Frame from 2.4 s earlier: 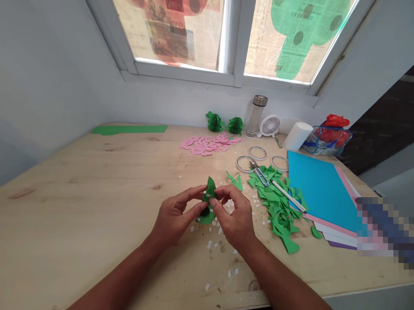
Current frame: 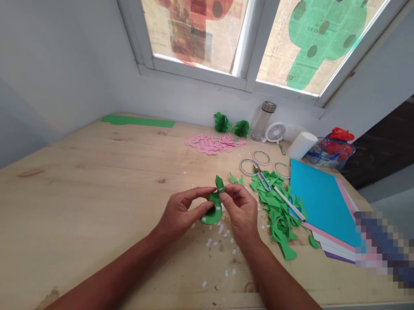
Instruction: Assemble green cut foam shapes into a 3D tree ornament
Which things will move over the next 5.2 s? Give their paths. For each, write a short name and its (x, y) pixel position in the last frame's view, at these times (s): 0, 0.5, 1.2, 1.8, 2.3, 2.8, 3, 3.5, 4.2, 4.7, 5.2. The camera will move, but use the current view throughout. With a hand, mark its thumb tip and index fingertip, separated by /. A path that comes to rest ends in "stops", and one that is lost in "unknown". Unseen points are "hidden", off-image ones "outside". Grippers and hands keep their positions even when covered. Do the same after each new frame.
green layered foam ornament: (214, 205) (214, 201) (216, 202) (215, 203) (215, 203) (214, 202) (214, 202) (215, 204) (214, 201) (213, 196) (219, 195)
left hand: (212, 204)/(215, 190) (213, 202)/(214, 186) (214, 204)/(216, 186) (212, 205)/(216, 189) (212, 205)/(216, 187) (210, 207)/(215, 191) (210, 207)/(215, 190) (212, 207)/(217, 189) (210, 202)/(217, 187) (207, 202)/(215, 189) (208, 201)/(215, 199)
right hand: (220, 195)/(222, 191) (219, 196)/(220, 192) (221, 197)/(222, 193) (219, 198)/(221, 193) (219, 200)/(220, 193) (223, 201)/(220, 193) (221, 201)/(220, 195) (221, 201)/(221, 191) (221, 198)/(220, 183) (218, 196)/(220, 183) (219, 194)/(217, 191)

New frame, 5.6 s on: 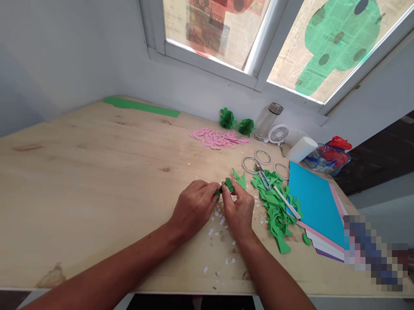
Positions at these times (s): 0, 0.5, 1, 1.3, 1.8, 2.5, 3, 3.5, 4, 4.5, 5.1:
left hand: (216, 193)/(219, 194) (216, 193)/(218, 194) (213, 190)/(216, 190) (215, 192)/(218, 193) (216, 191)/(214, 187) (222, 195)/(219, 186) (224, 198)/(224, 187) (223, 192)/(219, 188) (224, 190)/(226, 181) (226, 194)/(225, 181) (226, 195)/(225, 183)

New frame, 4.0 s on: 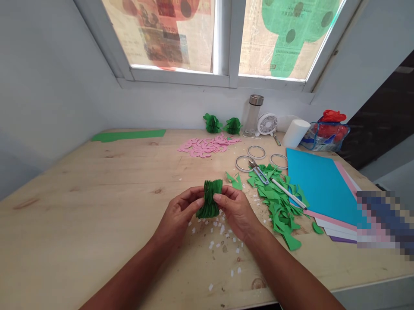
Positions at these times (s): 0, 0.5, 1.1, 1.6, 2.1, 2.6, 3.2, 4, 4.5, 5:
left hand: (208, 200)/(212, 189) (212, 203)/(212, 189) (213, 204)/(213, 191) (212, 204)/(215, 192) (210, 204)/(216, 191) (212, 206)/(217, 195) (212, 206)/(218, 198) (211, 207)/(215, 196) (213, 208)/(214, 205) (209, 204)/(214, 189)
right hand: (214, 197)/(213, 194) (213, 196)/(213, 193) (211, 198)/(211, 193) (210, 198)/(211, 193) (211, 197)/(212, 199) (217, 192)/(220, 202) (218, 191)/(221, 203) (216, 195)/(222, 205) (211, 197)/(220, 206) (221, 191)/(221, 198)

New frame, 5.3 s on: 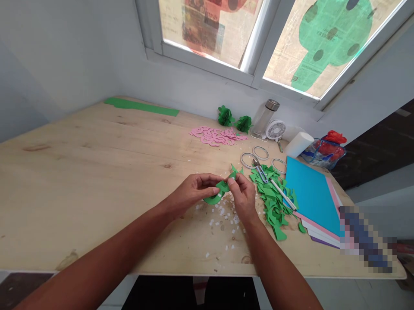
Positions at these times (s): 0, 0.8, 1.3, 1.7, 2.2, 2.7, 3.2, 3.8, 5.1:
green layered foam ornament: (219, 190) (219, 198) (215, 192) (209, 184) (217, 189) (223, 188) (223, 190) (217, 188) (206, 181)
left hand: (222, 191)/(226, 183) (220, 197)/(222, 187) (219, 190)/(218, 184) (215, 181)/(215, 178) (221, 187)/(219, 182) (222, 189)/(222, 176) (219, 188)/(222, 179) (218, 182)/(217, 180) (210, 179)/(215, 178)
right hand: (229, 180)/(227, 186) (227, 180)/(227, 189) (233, 175)/(223, 186) (228, 180)/(220, 191) (225, 180)/(224, 194) (229, 180)/(224, 184) (226, 182)/(226, 188) (228, 179)/(224, 191) (222, 186)/(223, 170)

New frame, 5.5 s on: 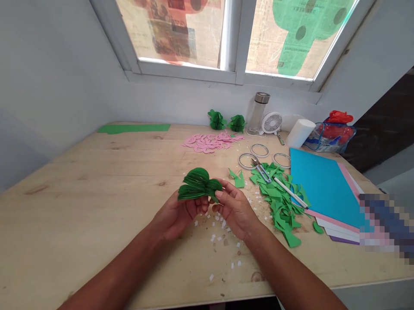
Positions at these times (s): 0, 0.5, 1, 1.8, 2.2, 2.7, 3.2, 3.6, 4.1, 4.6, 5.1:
green layered foam ornament: (199, 187) (198, 190) (199, 191) (198, 196) (199, 197) (199, 199) (201, 202) (199, 202) (200, 198) (207, 192) (206, 193)
left hand: (200, 190)/(205, 194) (199, 192)/(208, 187) (201, 190)/(203, 188) (192, 186)/(196, 181) (193, 188)/(199, 177) (200, 197)/(203, 175) (204, 193)/(207, 187) (201, 193)/(201, 181) (196, 195)/(198, 183) (193, 195)/(198, 198) (191, 197)/(200, 206)
right hand: (216, 193)/(215, 182) (215, 197)/(212, 180) (215, 197)/(216, 178) (213, 203)/(213, 177) (215, 200)/(214, 177) (214, 201)/(213, 177) (213, 198)/(213, 179) (211, 200)/(212, 179) (214, 197)/(214, 180) (219, 192)/(221, 176) (219, 192)/(221, 176)

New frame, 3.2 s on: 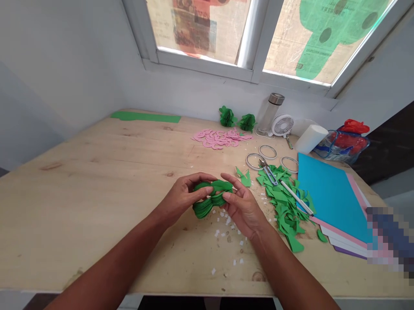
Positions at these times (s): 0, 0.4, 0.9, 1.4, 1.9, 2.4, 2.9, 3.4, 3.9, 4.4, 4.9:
green layered foam ornament: (211, 197) (209, 197) (211, 193) (218, 188) (217, 189) (217, 190) (217, 192) stops
left hand: (215, 189)/(217, 183) (212, 189)/(213, 177) (208, 190)/(211, 178) (205, 190)/(210, 192) (203, 191)/(211, 201) (209, 194)/(215, 197) (213, 196)/(217, 199) (214, 196)/(220, 199) stops
right hand: (224, 195)/(223, 175) (223, 197)/(222, 175) (225, 194)/(225, 177) (231, 189)/(232, 174) (230, 189)/(232, 174) (228, 191)/(230, 176) (226, 192)/(227, 177) (229, 190)/(230, 174) stops

